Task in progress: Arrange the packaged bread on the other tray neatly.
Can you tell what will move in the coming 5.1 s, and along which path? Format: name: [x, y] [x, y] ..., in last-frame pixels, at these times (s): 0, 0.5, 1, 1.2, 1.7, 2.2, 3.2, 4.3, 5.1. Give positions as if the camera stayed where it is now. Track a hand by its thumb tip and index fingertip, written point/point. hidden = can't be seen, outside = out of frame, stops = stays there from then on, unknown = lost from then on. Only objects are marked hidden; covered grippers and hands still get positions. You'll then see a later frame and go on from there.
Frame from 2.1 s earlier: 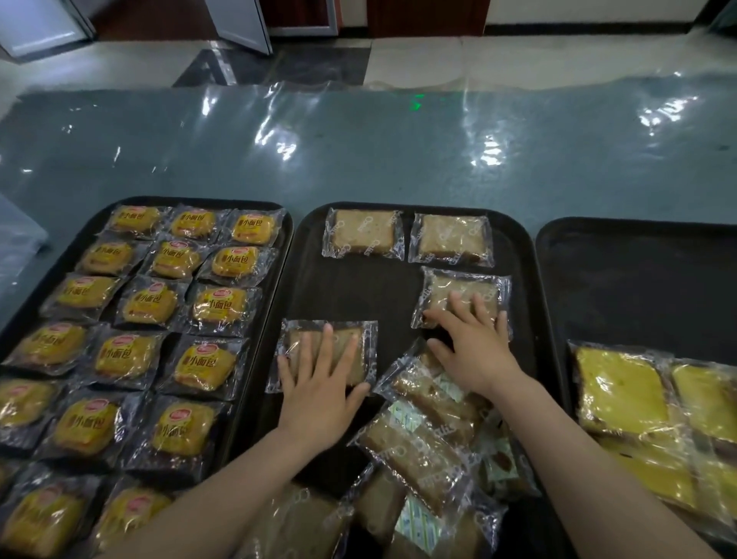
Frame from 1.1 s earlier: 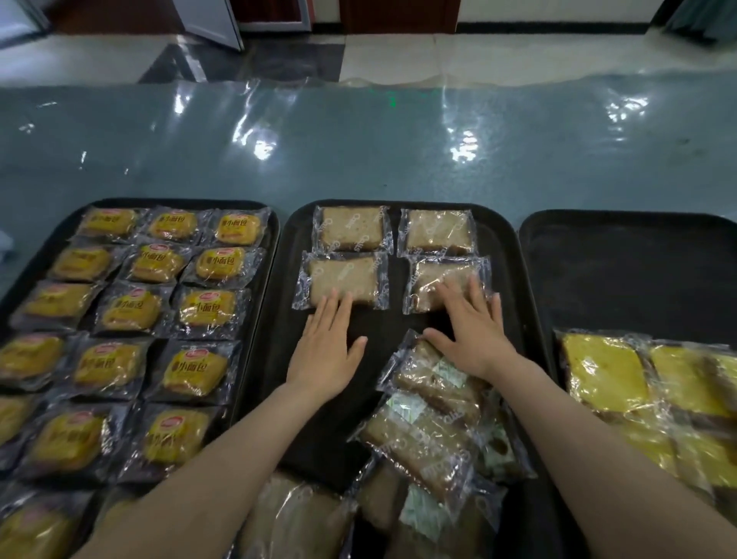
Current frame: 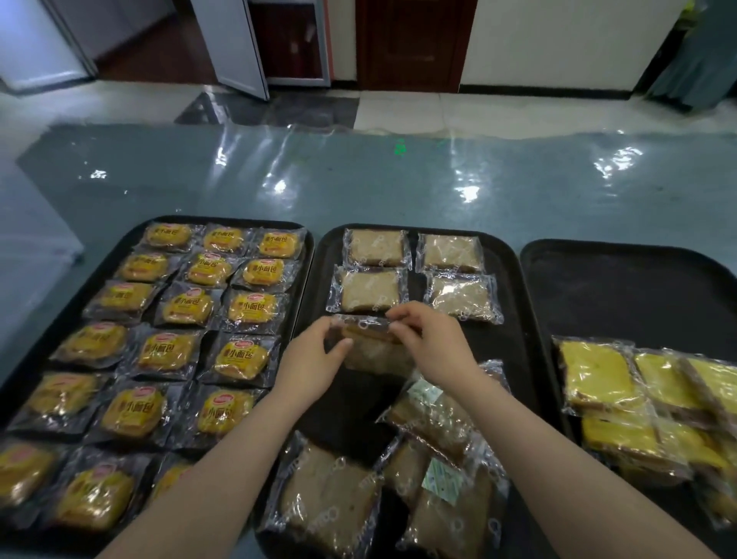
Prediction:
wrapped brown bread slice: [435, 417] [435, 417] [435, 417] [435, 417] [426, 411] [460, 361] [476, 350] stops
wrapped brown bread slice: [326, 499] [326, 499] [326, 499] [326, 499] [326, 499] [326, 499] [334, 488] [332, 476] [372, 392]
wrapped brown bread slice: [454, 509] [454, 509] [454, 509] [454, 509] [454, 509] [454, 509] [454, 509] [465, 512] [468, 409]
left hand: [350, 338]/[347, 324] [347, 359]/[335, 316] [342, 368]/[344, 327] [341, 379]/[339, 336] [371, 422]/[375, 381] [365, 414]/[367, 377] [321, 465]/[322, 420] [349, 527]/[322, 451] [376, 402]/[365, 367]
right hand: [390, 324]/[385, 313] [408, 343]/[411, 309] [417, 338]/[413, 317] [438, 365]/[434, 352] [441, 458]/[441, 404] [476, 375]/[506, 340] [454, 404]/[457, 359] [469, 503]/[495, 464] [499, 411]/[500, 397]

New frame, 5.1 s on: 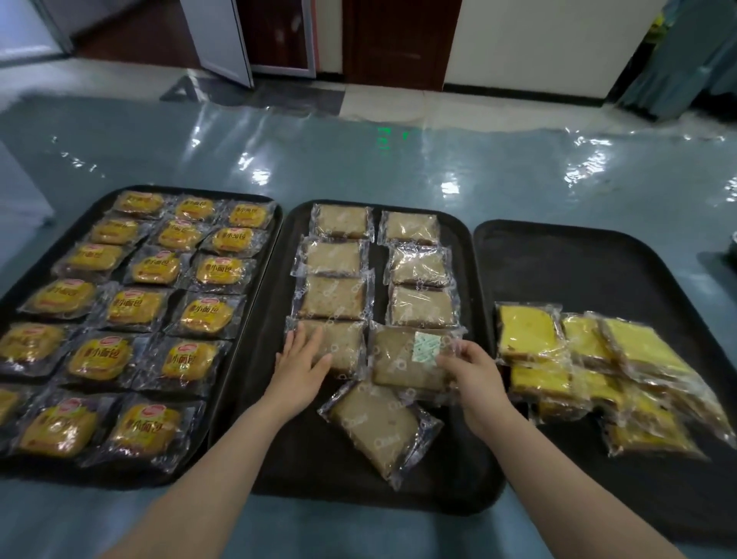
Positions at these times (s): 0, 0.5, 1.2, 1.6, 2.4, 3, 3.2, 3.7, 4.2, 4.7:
wrapped brown bread slice: [421, 361] [421, 361] [421, 361] [421, 361] [419, 358] [408, 360] [398, 356] [411, 351] [419, 347] [416, 353]
wrapped brown bread slice: [412, 358] [335, 375] [288, 417] [292, 419] [294, 420] [295, 421] [297, 421] [298, 419] [294, 419] [297, 431]
wrapped brown bread slice: [380, 424] [380, 424] [373, 410] [405, 435] [418, 449] [418, 449] [418, 449] [418, 449] [418, 449] [416, 441]
left hand: [330, 351]/[322, 322] [299, 374]/[296, 359] [228, 428]/[257, 412] [270, 435]/[287, 400] [299, 442]/[284, 392] [308, 445]/[286, 395] [306, 440]/[284, 393] [306, 434]/[287, 389] [321, 421]/[293, 381] [329, 440]/[298, 393]
right hand: [435, 356]/[438, 345] [368, 385]/[366, 365] [360, 439]/[363, 396] [406, 467]/[405, 428] [394, 391]/[421, 366] [428, 380]/[423, 376] [425, 361]/[419, 358] [423, 352]/[429, 321] [385, 401]/[388, 352] [384, 436]/[395, 391]

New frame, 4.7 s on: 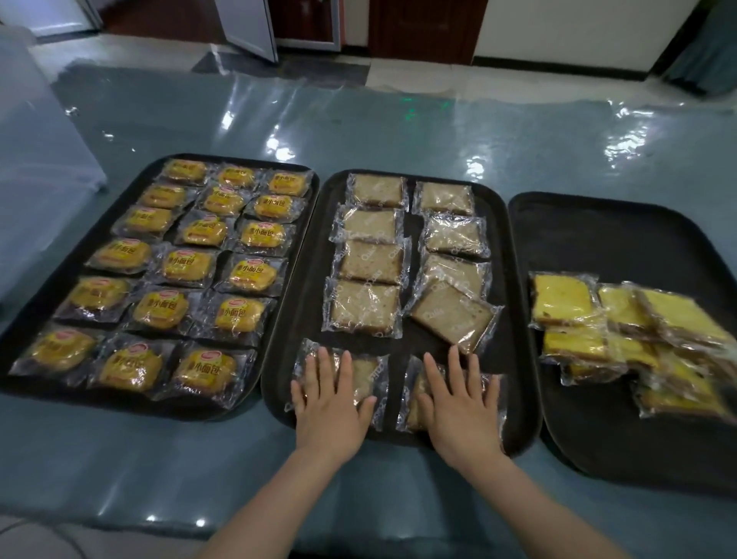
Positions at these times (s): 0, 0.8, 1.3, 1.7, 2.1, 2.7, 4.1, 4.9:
wrapped brown bread slice: [364, 307] [363, 305] [352, 318] stops
wrapped brown bread slice: [454, 315] [453, 314] [445, 331] stops
left hand: [370, 390]/[341, 348] [391, 331]/[391, 282] [383, 364]/[378, 311] [386, 373]/[384, 318] [390, 330]/[382, 281] [395, 302]/[389, 265] [403, 253]/[394, 222] [412, 216]/[401, 188]
right hand: [421, 389]/[431, 350] [422, 316]/[423, 283] [409, 353]/[415, 315] [407, 356]/[425, 314] [426, 304]/[432, 272] [426, 294]/[429, 267] [438, 248]/[441, 231] [440, 211]/[443, 195]

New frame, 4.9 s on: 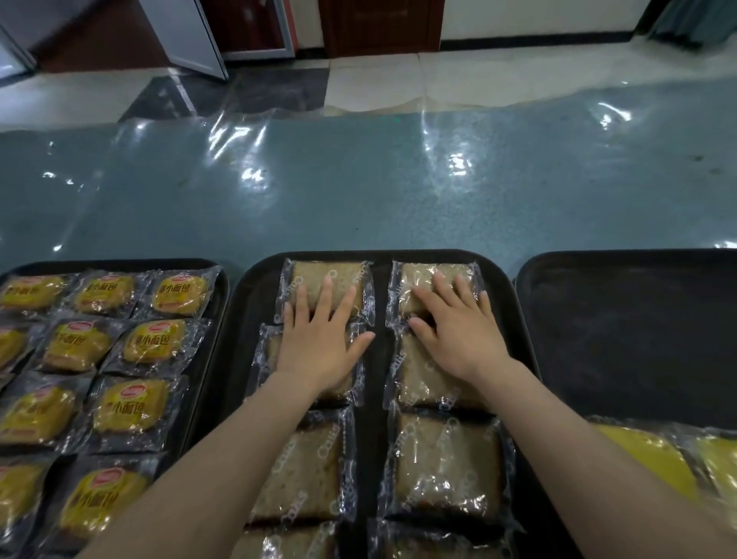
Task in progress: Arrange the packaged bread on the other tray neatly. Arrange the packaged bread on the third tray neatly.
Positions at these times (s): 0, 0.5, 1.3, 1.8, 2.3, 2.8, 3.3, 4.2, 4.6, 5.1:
wrapped yellow bread slice: [645, 459] [645, 459] [645, 459] [645, 459] [653, 443] [596, 307] [606, 302] [616, 289] [608, 291] [608, 291]
wrapped yellow bread slice: outside outside outside outside outside [696, 302] [726, 290] outside stops
wrapped yellow bread slice: [719, 467] [719, 467] [719, 467] [719, 467] [719, 467] [719, 467] [719, 467] [719, 467] [719, 467] outside
wrapped yellow bread slice: outside outside outside outside outside outside outside outside outside [682, 549]
left hand: [370, 329]/[350, 281] [353, 348]/[318, 288] outside outside/[663, 537] [721, 527]/[649, 453] [659, 352]/[606, 315] [665, 346]/[636, 305] [698, 348]/[649, 302] [688, 416]/[664, 358] [699, 555]/[633, 475]
right hand: [412, 315]/[415, 280] [400, 338]/[413, 286] outside outside outside outside/[725, 312] outside/[720, 303] outside/[734, 309] outside outside

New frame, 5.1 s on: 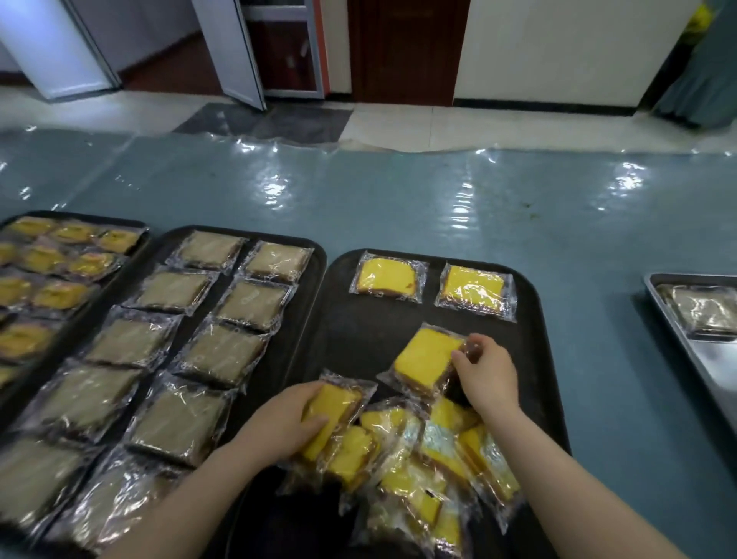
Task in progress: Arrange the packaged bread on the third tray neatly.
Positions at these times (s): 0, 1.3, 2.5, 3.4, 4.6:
wrapped yellow bread slice: [426, 357] [468, 336] [470, 328] [473, 341] [473, 341]
wrapped yellow bread slice: [329, 415] [349, 366] [384, 317] [379, 324] [379, 324]
wrapped yellow bread slice: [351, 454] [351, 454] [351, 454] [342, 493] [362, 406]
wrapped yellow bread slice: [444, 436] [444, 436] [444, 436] [440, 472] hidden
wrapped yellow bread slice: [386, 426] [386, 426] [386, 426] [386, 426] [406, 511]
wrapped yellow bread slice: [409, 490] [409, 490] [409, 490] [409, 490] outside
left hand: [330, 414]/[326, 374] [387, 386]/[377, 342] [393, 361]/[385, 321] [341, 499]/[345, 441] [362, 421]/[342, 370]
right hand: [455, 349]/[471, 333] [431, 353]/[445, 311] [449, 328]/[460, 303] [442, 495]/[436, 440] [424, 511]/[409, 468]

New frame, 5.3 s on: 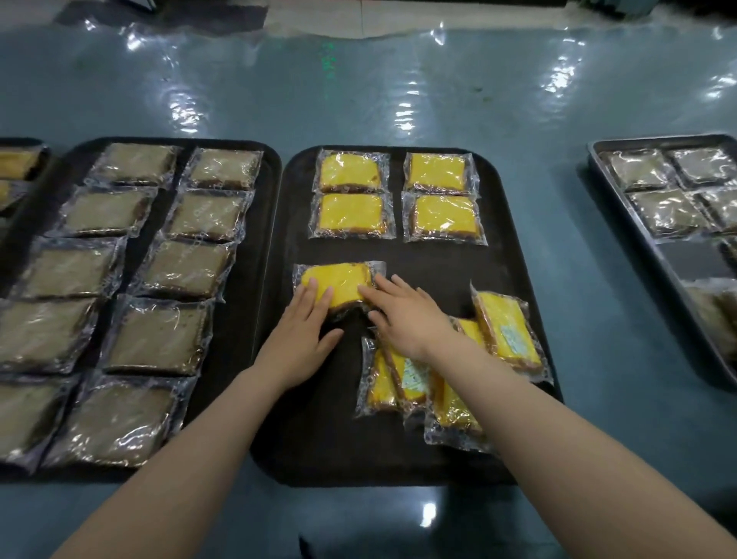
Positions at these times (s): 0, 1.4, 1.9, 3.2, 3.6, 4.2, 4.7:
wrapped yellow bread slice: [337, 286] [350, 263] stops
wrapped yellow bread slice: [508, 331] [493, 314] [432, 285] [448, 268] stops
wrapped yellow bread slice: [466, 337] [466, 337] [466, 337] [501, 357] [458, 385] [387, 398] [461, 368]
wrapped yellow bread slice: [409, 376] [409, 376] [409, 376] [409, 376] [390, 372] [304, 416] [303, 393]
wrapped yellow bread slice: [455, 409] [455, 409] [455, 409] [455, 409] [414, 416] [360, 416] [360, 416]
left hand: [338, 327]/[326, 281] [344, 348]/[315, 301] [344, 352]/[317, 304] [372, 350]/[363, 302] [402, 380]/[390, 329] [316, 394]/[319, 357] [304, 374]/[287, 332]
right hand: [371, 306]/[359, 281] [485, 318]/[481, 307] [451, 266]/[423, 256] [457, 363]/[485, 318] [413, 387]/[443, 336] [396, 403]/[396, 358] [467, 373]/[446, 336]

